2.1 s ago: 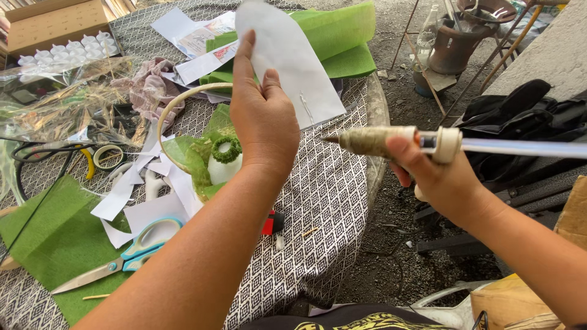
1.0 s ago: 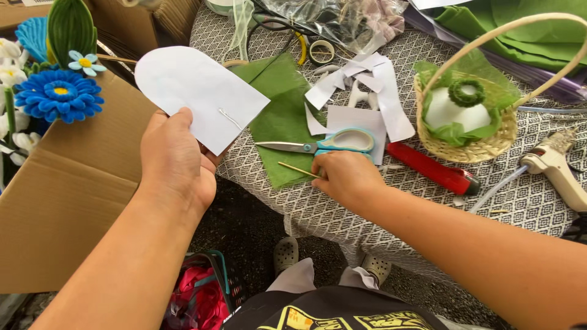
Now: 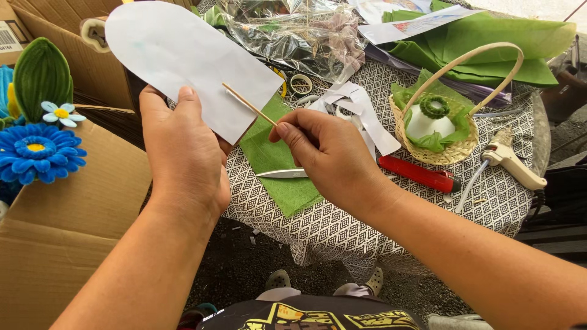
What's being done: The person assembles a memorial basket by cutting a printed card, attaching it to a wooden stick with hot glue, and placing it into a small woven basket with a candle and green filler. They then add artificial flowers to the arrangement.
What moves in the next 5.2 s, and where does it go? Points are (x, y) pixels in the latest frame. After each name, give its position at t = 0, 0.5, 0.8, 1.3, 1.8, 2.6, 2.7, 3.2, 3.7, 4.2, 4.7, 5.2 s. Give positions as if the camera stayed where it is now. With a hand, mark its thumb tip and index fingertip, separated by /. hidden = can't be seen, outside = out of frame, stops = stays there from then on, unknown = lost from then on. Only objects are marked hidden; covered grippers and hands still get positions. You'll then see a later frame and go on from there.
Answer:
arched memorial card: (191, 66) (190, 53) (196, 52) (199, 55) (217, 62) (130, 50) (134, 44) (215, 35) (244, 61) (246, 72) (211, 66) (223, 7)
thin wooden stick: (254, 108) (252, 98) (254, 96) (261, 100) (272, 105) (212, 109) (217, 107) (274, 86) (296, 104) (301, 109) (284, 104) (283, 61)
left hand: (183, 86)/(186, 73) (184, 77)/(192, 57) (190, 75)/(200, 55) (223, 76)/(217, 73) (240, 88)/(228, 81) (170, 78)/(148, 58) (171, 74)/(155, 57) (237, 68)/(225, 60) (264, 91)/(258, 97) (268, 99)/(258, 98) (240, 90)/(231, 89) (289, 110)/(291, 101)
right hand: (282, 128)/(276, 138) (281, 125)/(277, 136) (282, 125)/(279, 138) (282, 128)/(277, 142) (280, 120)/(277, 128) (394, 113)/(388, 133) (370, 130)/(368, 139) (274, 112)/(265, 124) (298, 120)/(291, 131) (301, 129)/(296, 137) (306, 133)/(297, 138) (307, 114)/(295, 114)

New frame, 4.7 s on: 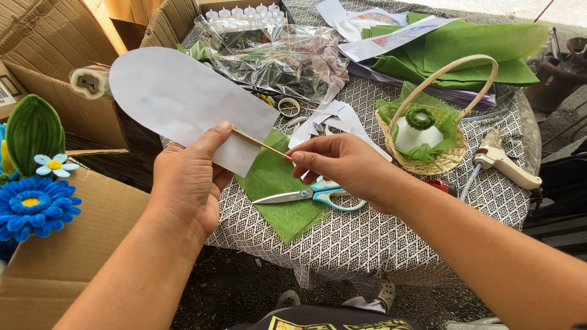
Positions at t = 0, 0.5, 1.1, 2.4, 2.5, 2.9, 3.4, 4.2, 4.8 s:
arched memorial card: (193, 105) (198, 50) (186, 28) (212, 32) (208, 31) (217, 33) (237, 41) (242, 108) (240, 103)
thin wooden stick: (264, 146) (258, 107) (238, 89) (238, 85) (239, 84) (246, 88) (259, 89) (281, 152) (282, 157)
left hand: (224, 125)/(215, 123) (274, 139)/(276, 129) (267, 113)/(277, 109) (266, 120)/(280, 119) (267, 116)/(280, 114) (271, 130)/(285, 127) (281, 133)/(291, 133) (254, 125)/(252, 124) (258, 133)/(248, 131)
right hand: (294, 158)/(286, 163) (293, 140)/(282, 140) (290, 148)/(279, 152) (288, 159)/(281, 155) (286, 158)/(281, 164) (292, 154)/(283, 161) (285, 118)/(273, 129) (291, 171)/(287, 175) (286, 160)/(282, 171)

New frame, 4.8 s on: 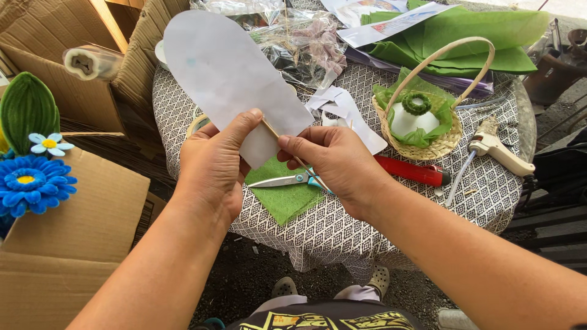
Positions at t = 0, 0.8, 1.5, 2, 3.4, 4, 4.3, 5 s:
arched memorial card: (234, 82) (274, 82) (318, 97) (378, 87) outside outside outside outside
thin wooden stick: (277, 138) (250, 128) (227, 120) (314, 136) (458, 47) (476, 70) (458, 68) (512, 23)
left hand: (252, 112)/(243, 112) (237, 125)/(248, 97) (234, 161)/(200, 119) (321, 141)/(320, 137) (470, 46)/(454, 49) (495, 3)/(471, 16) (462, 4)/(440, 16) (343, 58)/(340, 68)
right hand: (281, 140)/(276, 151) (305, 90)/(293, 120) (351, 92)/(354, 89) (447, 35)/(425, 55) (471, 32)/(458, 37) (485, 45)/(467, 50) (466, 60)/(441, 61) (515, 24)/(510, 28)

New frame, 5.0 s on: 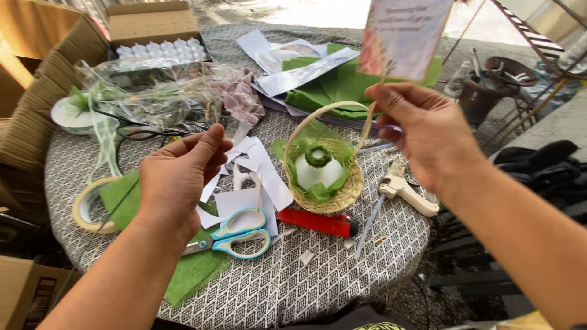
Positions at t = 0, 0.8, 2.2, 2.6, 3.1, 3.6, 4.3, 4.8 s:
arched memorial card: (405, 18) (356, 48) (329, 76) (329, 78) (336, 79) (334, 79) (333, 82) (328, 85)
thin wooden stick: (377, 93) (349, 114) hidden hidden hidden hidden (331, 122) hidden
small woven basket with green filler: (324, 179) (324, 179) (342, 167) (339, 169) (338, 171) (342, 166) (339, 170) (340, 172)
left hand: (216, 133)/(220, 141) (333, 162)/(326, 164) (352, 156)/(321, 134) (346, 165)/(318, 140) (343, 171)/(318, 144) (352, 154)/(322, 135) (344, 159)/(326, 139) (343, 161)/(325, 141)
right hand: (379, 96)/(377, 98) (355, 102)/(347, 100) (341, 126)/(330, 124) (339, 126)/(330, 124) (342, 130)/(331, 126) (336, 129)/(328, 124) (332, 125)/(327, 124) (334, 129)/(327, 127)

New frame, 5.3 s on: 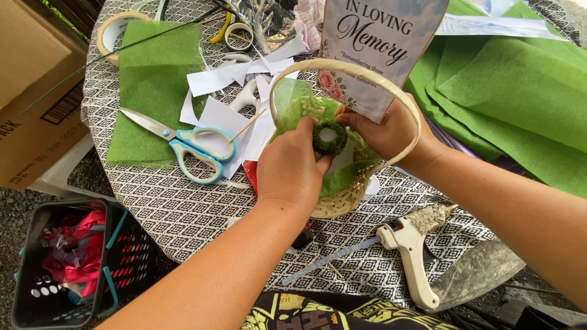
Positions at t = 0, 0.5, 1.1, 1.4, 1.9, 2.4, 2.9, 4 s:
arched memorial card: (378, 44) (371, 54) (375, 60) (366, 67) (370, 71) (374, 69) (373, 70) (356, 79)
small woven basket with green filler: (333, 167) (330, 167) (333, 166) (335, 168) (335, 169) (337, 173) (305, 189) (257, 183)
left hand: (327, 161)/(312, 127) (327, 159)/(312, 125) (329, 159)/(313, 130) (330, 160)/(315, 131) (330, 162)/(313, 130) (333, 164)/(316, 133) (303, 163)/(301, 146) (281, 53)/(292, 41)
right hand: (342, 119)/(343, 105) (344, 125)/(337, 100) (349, 128)/(341, 104) (350, 130)/(340, 104) (349, 133)/(342, 110) (350, 136)/(342, 114) (410, 126)/(400, 119) (355, 176)/(361, 160)

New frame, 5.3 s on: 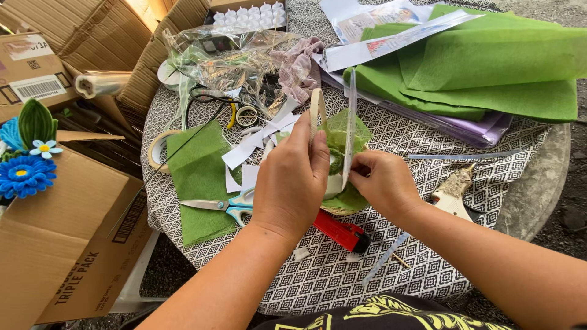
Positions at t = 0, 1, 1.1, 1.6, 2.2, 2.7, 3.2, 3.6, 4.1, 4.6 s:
arched memorial card: (349, 124) (347, 123) (347, 123) (351, 95) (341, 76) (348, 68) (351, 71) (349, 67) (357, 68) (357, 68)
small woven basket with green filler: (335, 176) (324, 175) (324, 175) (310, 182) (321, 155) (321, 153) (321, 152) (319, 148) (334, 146) (371, 140)
white LED tealight candle: (396, 176) (396, 176) (396, 176) (438, 166) (370, 140) (353, 113) stops
left hand: (323, 135)/(316, 114) (287, 126)/(290, 104) (287, 117)/(299, 71) (308, 71)/(316, 61) (317, 97)/(316, 85) (293, 96)/(313, 70) (295, 96)/(315, 68) (289, 93)/(303, 61) (313, 130)/(305, 132) (360, 123)/(330, 101)
right hand: (347, 175)/(348, 169) (408, 174)/(402, 150) (397, 193)/(390, 159) (429, 174)/(450, 153) (354, 150)/(370, 132) (336, 123)/(349, 103) (334, 126)/(349, 107) (350, 124)/(360, 110) (424, 95)/(421, 97) (397, 105)/(390, 106)

